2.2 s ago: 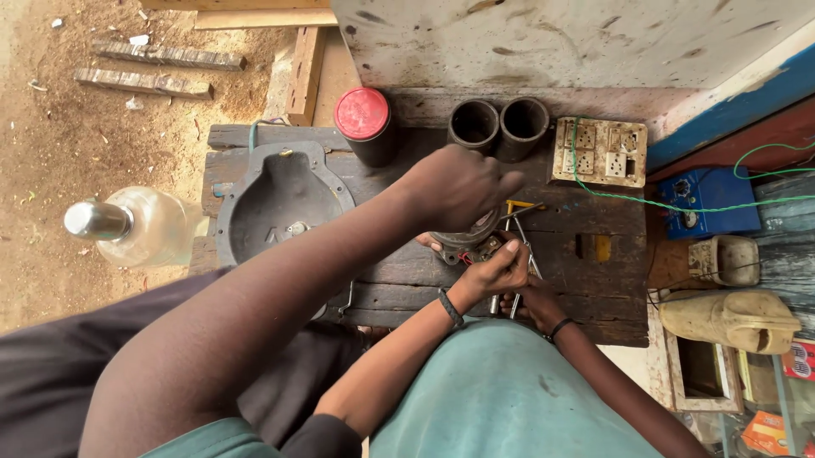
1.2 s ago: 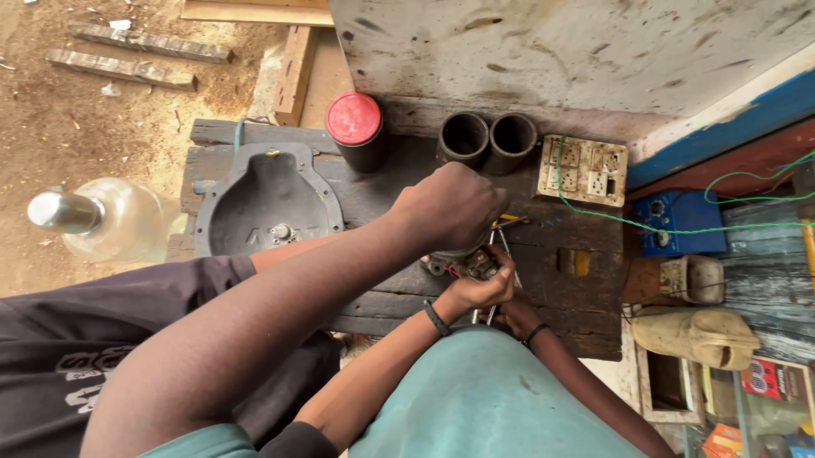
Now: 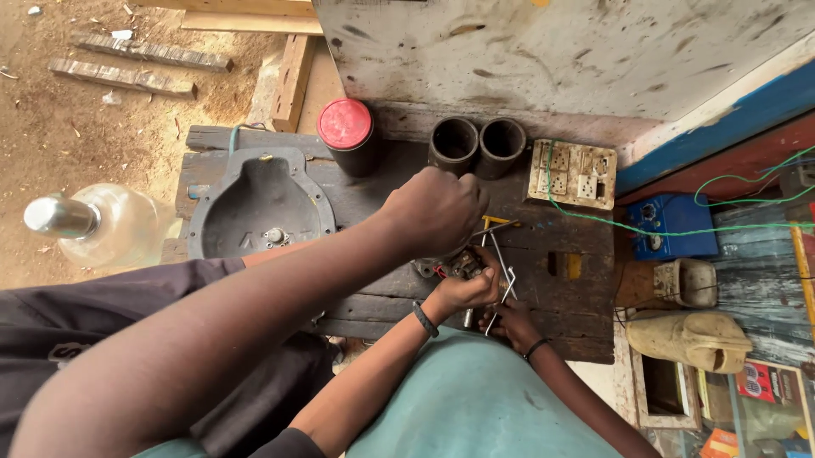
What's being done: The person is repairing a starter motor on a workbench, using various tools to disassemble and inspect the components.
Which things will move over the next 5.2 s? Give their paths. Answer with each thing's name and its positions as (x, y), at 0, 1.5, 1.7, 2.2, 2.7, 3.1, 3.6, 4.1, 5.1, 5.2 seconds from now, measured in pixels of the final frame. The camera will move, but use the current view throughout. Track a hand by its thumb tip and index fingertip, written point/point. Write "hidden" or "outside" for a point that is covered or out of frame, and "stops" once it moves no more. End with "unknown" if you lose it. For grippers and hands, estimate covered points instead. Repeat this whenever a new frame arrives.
silver offset ring spanner: (502, 300) (499, 300) (499, 298) (499, 297) (497, 297) (496, 299) (496, 299) (532, 198) (456, 182) (451, 179)
left hand: (468, 216)/(458, 209) (473, 221)/(480, 193) (476, 215)/(471, 197) (488, 211)/(459, 202) (481, 206)/(455, 199) (489, 202)/(456, 204) (473, 202)/(457, 198) (476, 251)/(462, 238) stops
right hand: (492, 301)/(487, 302) (490, 299)/(487, 302) (489, 297)/(488, 302) (488, 296)/(487, 300) (487, 294)/(485, 301) (486, 295)/(486, 300) (486, 296)/(486, 302) (497, 224)/(502, 218) (454, 210)/(466, 195) (453, 209)/(465, 193)

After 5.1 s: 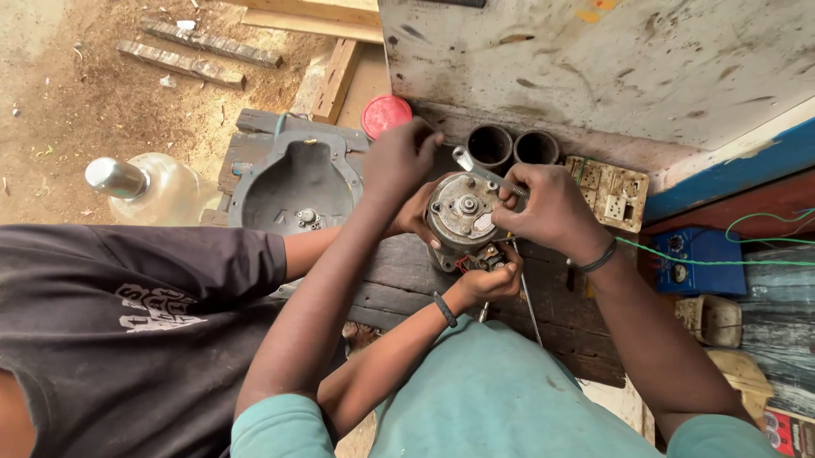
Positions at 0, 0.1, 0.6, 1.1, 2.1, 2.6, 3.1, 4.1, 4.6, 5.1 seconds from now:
silver offset ring spanner: (502, 183) (498, 179) (336, 128) (493, 182) (552, 189) (518, 233) (514, 238) (541, 160) (403, 120) (460, 241)
left hand: (505, 258)/(496, 244) (504, 258)/(495, 245) (514, 257)/(503, 259) (428, 137)/(441, 143) (445, 155)/(472, 170) (460, 172)/(473, 177) (469, 177)/(473, 181) (467, 183)/(478, 180) (451, 179)/(460, 174) (466, 176)/(461, 173)
right hand: (498, 210)/(510, 197) (497, 208)/(509, 194) (345, 158)/(352, 139) (494, 195)/(485, 201) (544, 192)/(553, 183) (523, 243)/(526, 237) (517, 256)/(519, 247) (589, 115)/(568, 141) (391, 114)/(398, 116) (430, 296)/(438, 284)

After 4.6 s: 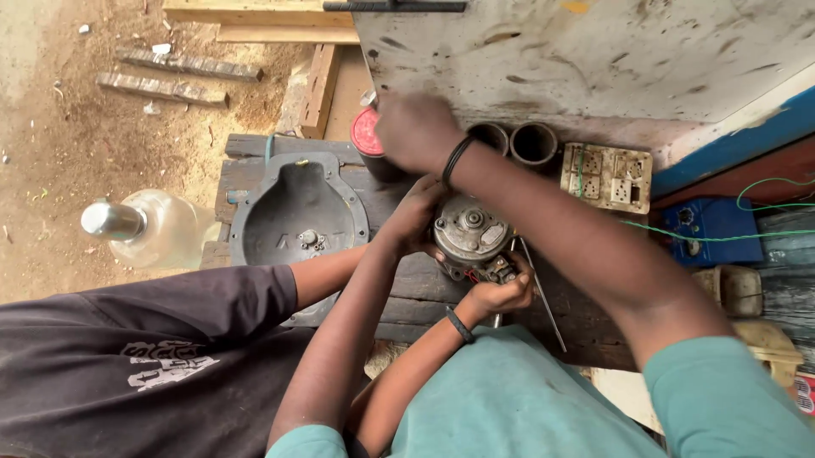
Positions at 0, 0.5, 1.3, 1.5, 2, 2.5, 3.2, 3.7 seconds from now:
silver offset ring spanner: (397, 130) (472, 256) (384, 184) (446, 249) (502, 137) (439, 244) (418, 146) (530, 230)
grey metal starter motor: (472, 230) (463, 226) (467, 246) (472, 220) (475, 227) (465, 216) (476, 234) (470, 228)
left hand: (454, 185)/(461, 178) (469, 182)/(464, 179) (444, 193)/(465, 179) (454, 183)/(472, 188) (465, 184)/(475, 188) (456, 185)/(471, 185) (474, 205)/(481, 185) (463, 198)/(478, 188)
right hand: (384, 125)/(392, 125) (449, 317)/(455, 302) (373, 194)/(370, 188) (433, 289)/(423, 277) (512, 110)/(504, 110) (434, 274)/(429, 257) (411, 165)/(415, 156) (514, 239)/(507, 231)

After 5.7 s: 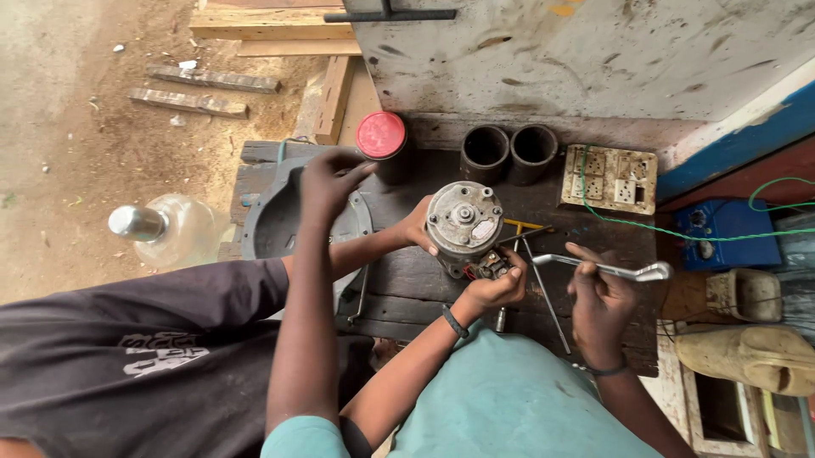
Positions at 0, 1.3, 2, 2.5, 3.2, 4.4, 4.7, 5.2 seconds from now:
silver offset ring spanner: (599, 267) (544, 298) (514, 312) (523, 310) (545, 292) (554, 233) (561, 276) (545, 296)
grey metal starter motor: (463, 225) (477, 236) (473, 234) (474, 235) (476, 230) (479, 240) stops
left hand: (511, 264)/(496, 254) (476, 253)/(472, 184) (469, 255)/(479, 186) (470, 260)/(477, 188) (474, 254)/(467, 184) (472, 256)/(487, 191) (474, 262)/(485, 192) (475, 266)/(485, 193)
right hand: (581, 264)/(573, 253) (556, 281)/(520, 288) (550, 363)/(525, 345) (574, 341)/(545, 340) (628, 295)/(600, 322) (635, 185)/(614, 224) (654, 263)/(623, 295) (621, 296)/(600, 323)

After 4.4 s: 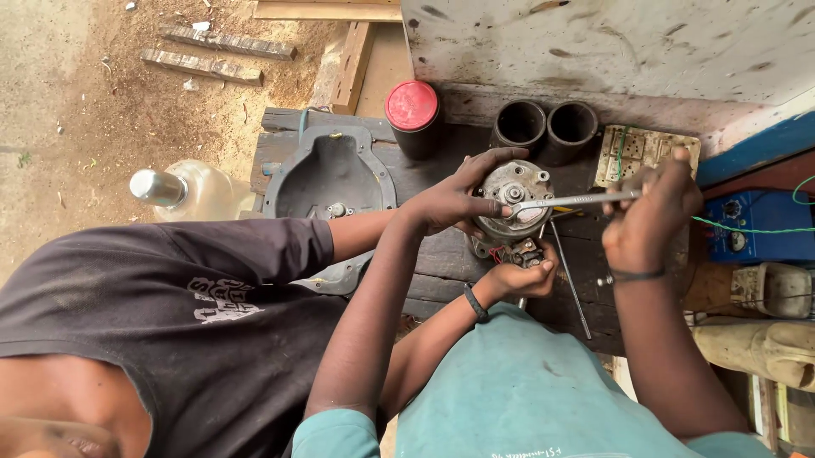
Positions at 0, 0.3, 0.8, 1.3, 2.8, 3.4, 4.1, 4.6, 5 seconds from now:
silver offset ring spanner: (590, 198) (601, 240) (581, 261) (493, 156) (616, 336) (613, 326) (606, 314) (589, 310) hidden
left hand: (506, 218)/(525, 151) (508, 224)/(522, 151) (508, 228)/(522, 153) (494, 228)/(517, 183) (511, 207)/(526, 194) (515, 205)/(497, 195) (512, 218)/(503, 200) stops
right hand: (685, 149)/(656, 190) (708, 227)/(666, 262) (667, 261)/(637, 290) (442, 96)/(453, 91) (603, 310)/(599, 326) (588, 295)/(587, 312) (583, 278)/(583, 297) (559, 260)/(557, 271) (566, 170)/(560, 153)

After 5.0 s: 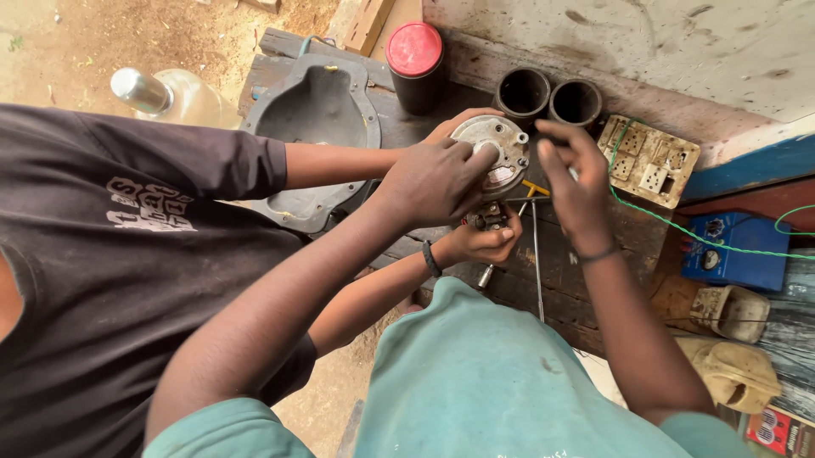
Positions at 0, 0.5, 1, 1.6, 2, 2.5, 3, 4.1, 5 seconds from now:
right hand: (543, 147)/(542, 130) (526, 137)/(516, 130) stops

